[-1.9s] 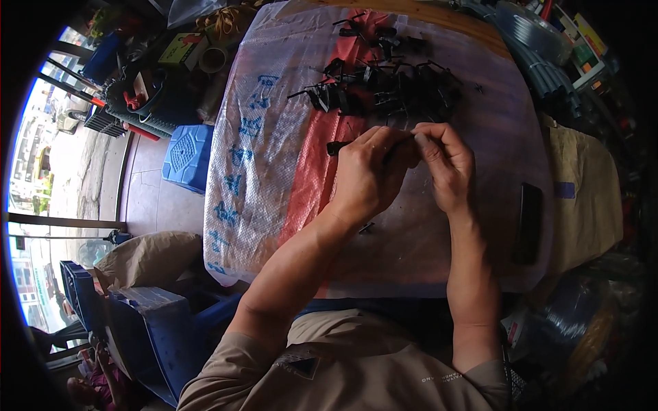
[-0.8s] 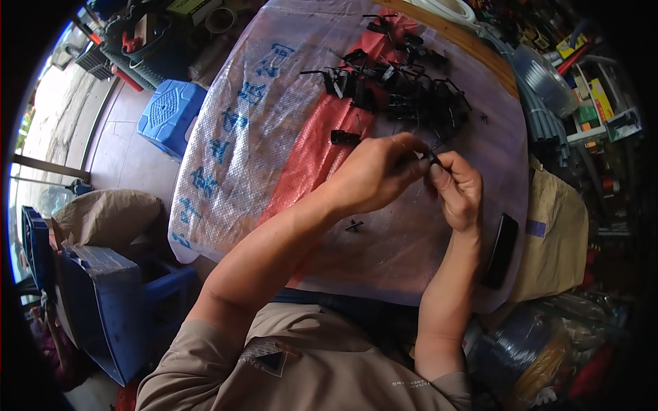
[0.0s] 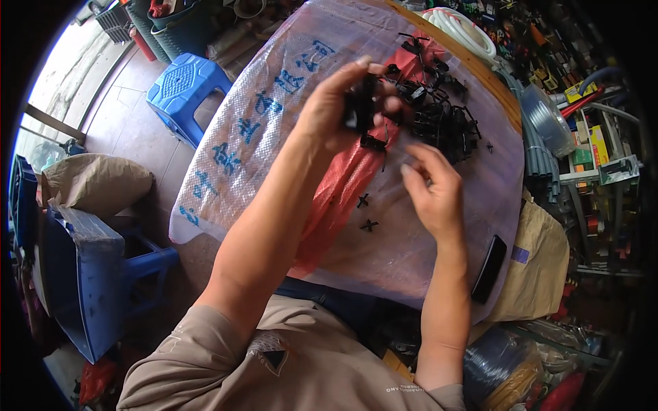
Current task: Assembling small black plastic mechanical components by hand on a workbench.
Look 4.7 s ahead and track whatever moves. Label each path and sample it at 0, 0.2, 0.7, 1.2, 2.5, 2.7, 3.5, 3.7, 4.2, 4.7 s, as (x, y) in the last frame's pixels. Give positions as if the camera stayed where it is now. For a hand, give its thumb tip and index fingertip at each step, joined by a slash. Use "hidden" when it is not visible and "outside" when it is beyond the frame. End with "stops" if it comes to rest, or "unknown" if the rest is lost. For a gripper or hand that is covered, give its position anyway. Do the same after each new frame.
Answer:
handful of black plastic parts: (358, 107) (342, 96) (406, 147) hidden (399, 179) (393, 176) (373, 136) (367, 125) (351, 97) (222, 91)
small black plastic part: (373, 144) (370, 140) (442, 152) (430, 145) (440, 149) (438, 154) (412, 161) (414, 154) hidden hidden
left hand: (367, 65)/(384, 71) (345, 59)/(352, 60) (422, 162)/(426, 134) (429, 153)/(427, 140) (429, 148)/(427, 151) (421, 143)/(425, 152) (411, 173)/(411, 163) (417, 161)/(418, 155) (354, 57)/(371, 49) (244, 42)/(237, 46)
right hand: (409, 168)/(410, 148) (376, 141)/(369, 117) (457, 141)/(456, 155) (450, 148)/(442, 142) (445, 159)/(443, 142) (444, 161)/(439, 151) (422, 172)/(416, 170) (428, 166)/(424, 159) (438, 151)/(434, 141) (441, 158)/(437, 149)

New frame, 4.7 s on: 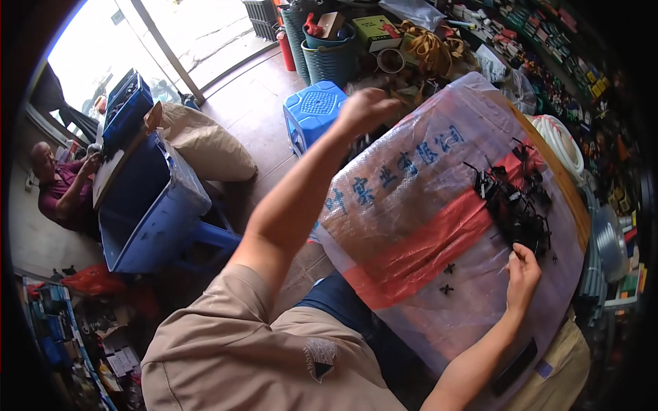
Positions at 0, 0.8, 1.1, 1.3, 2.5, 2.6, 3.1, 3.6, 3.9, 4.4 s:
small black plastic part: hidden (512, 249) (502, 249) (504, 243) hidden hidden (467, 199) hidden hidden hidden
small black plastic part: hidden hidden hidden hidden hidden hidden (498, 253) (515, 241) (512, 256) (509, 242)
left hand: (401, 104)/(392, 103) (508, 254)/(517, 240) (496, 261)/(504, 245) (500, 251)/(507, 238) (504, 225)/(505, 224) (497, 194)/(497, 202) (478, 177)/(481, 179) (500, 215)/(500, 211) (503, 262)/(515, 242) (505, 245)/(510, 238)
right hand: (514, 256)/(514, 247) (514, 254)/(511, 254) (504, 260)/(503, 262) (506, 252)/(506, 254) (511, 243)/(518, 234) (511, 240)/(530, 228) (493, 254)/(499, 245) (523, 248)/(519, 238) (531, 247)/(522, 254) (517, 246)/(516, 240)

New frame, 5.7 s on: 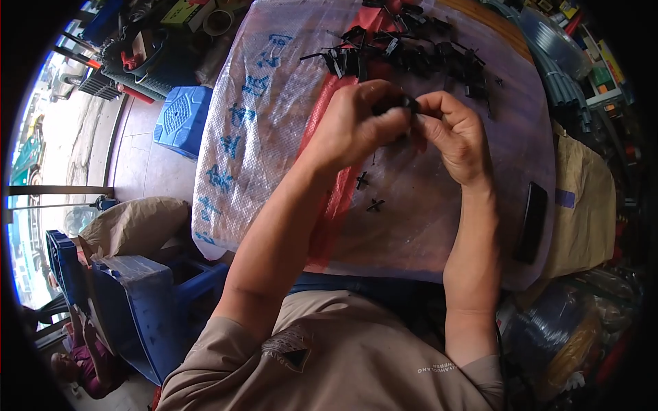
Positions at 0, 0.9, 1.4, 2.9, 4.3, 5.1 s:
small black plastic part: hidden (385, 107) (384, 107) (404, 102) (387, 91) hidden
handful of black plastic parts: hidden (325, 97) (326, 102) hidden (376, 113) hidden
left hand: (398, 109)/(401, 90) (332, 62)/(335, 61) (338, 58)/(345, 60) (410, 110)/(397, 111) (378, 82)/(391, 73) (414, 107)/(406, 98)
right hand: (415, 122)/(408, 111) (397, 128)/(406, 105) (385, 124)/(391, 107) (427, 105)/(412, 93) (423, 109)/(417, 95) (437, 94)/(428, 78)

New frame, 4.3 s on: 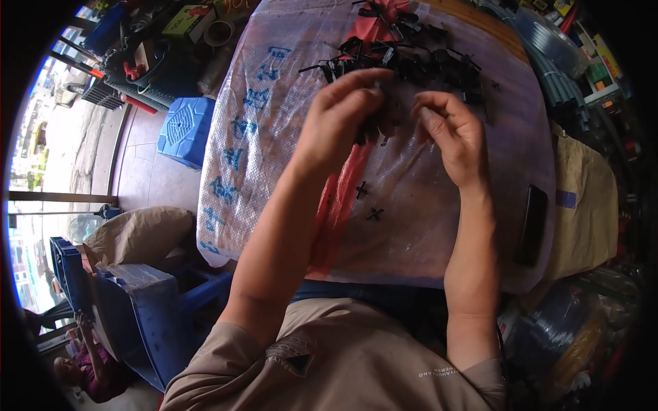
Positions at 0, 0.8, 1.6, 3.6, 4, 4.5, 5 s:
small black plastic part: hidden (418, 103) (398, 115) hidden hidden hidden hidden
handful of black plastic parts: (372, 123) hidden hidden (202, 88) hidden hidden hidden
small black plastic part: hidden hidden hidden (403, 125) (423, 109) (429, 100) (412, 115)
left hand: (374, 92)/(386, 83) (409, 115)/(402, 107) (403, 122)/(399, 115) (150, 88)/(183, 68) (238, 64)/(242, 62) (423, 103)/(419, 99) (414, 117)/(407, 117)
right hand: (419, 117)/(413, 104) (432, 102)/(423, 86) (420, 116)/(410, 103) (402, 130)/(402, 112) (435, 107)/(427, 94) (445, 104)/(434, 92) (430, 114)/(421, 105)

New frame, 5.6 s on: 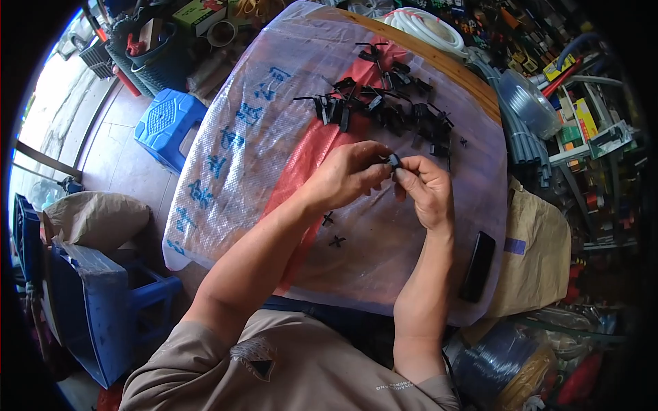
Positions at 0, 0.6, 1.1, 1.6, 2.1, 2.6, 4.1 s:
small black plastic part: (392, 162) (354, 161) hidden hidden hidden hidden hidden
small black plastic part: (440, 150) (438, 150) (408, 155) (387, 162) (391, 162) (399, 181) hidden
left hand: (387, 169)/(389, 164) (365, 133)/(367, 140) (395, 160)/(389, 158) (394, 170)/(393, 163) (393, 167)/(392, 160) (398, 171)/(400, 181) (266, 96)/(271, 107)
right hand: (400, 169)/(395, 168) (438, 150)/(442, 132) (427, 155)/(422, 142) (408, 165)/(405, 152) (406, 170)/(405, 153) (416, 179)/(412, 179) (320, 120)/(329, 102)

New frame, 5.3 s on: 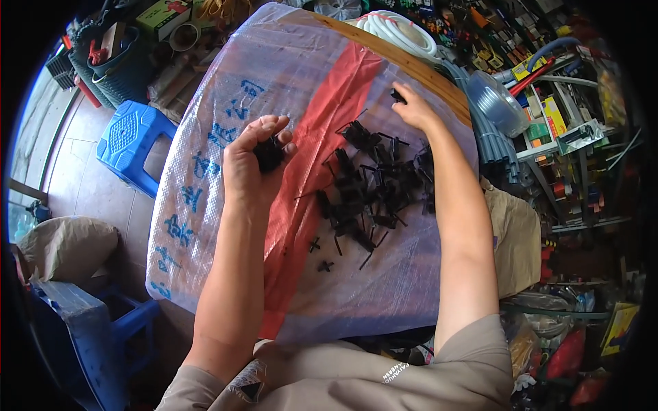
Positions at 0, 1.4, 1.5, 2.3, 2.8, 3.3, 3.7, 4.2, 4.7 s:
handful of black plastic parts: (268, 154) hidden hidden hidden hidden (359, 225) (338, 210) hidden hidden
small black plastic part: (398, 96) (409, 208) (407, 218) (395, 214) (401, 219) (390, 215) hidden hidden hidden
left hand: (263, 123)/(269, 119) (395, 208)/(390, 191) (401, 224)/(395, 194) (390, 221)/(391, 216) (394, 230)/(393, 212) (380, 206)/(389, 193) (362, 179)/(369, 184) (394, 246)/(400, 220) (394, 232)/(399, 225)
right hand: (392, 101)/(394, 84) (422, 217)/(420, 204) (426, 220)/(422, 207) (402, 219)/(400, 209) (407, 227)/(401, 222) (391, 239)/(392, 227) (389, 253)/(392, 252) (408, 236)/(413, 224) (408, 231)/(407, 222)

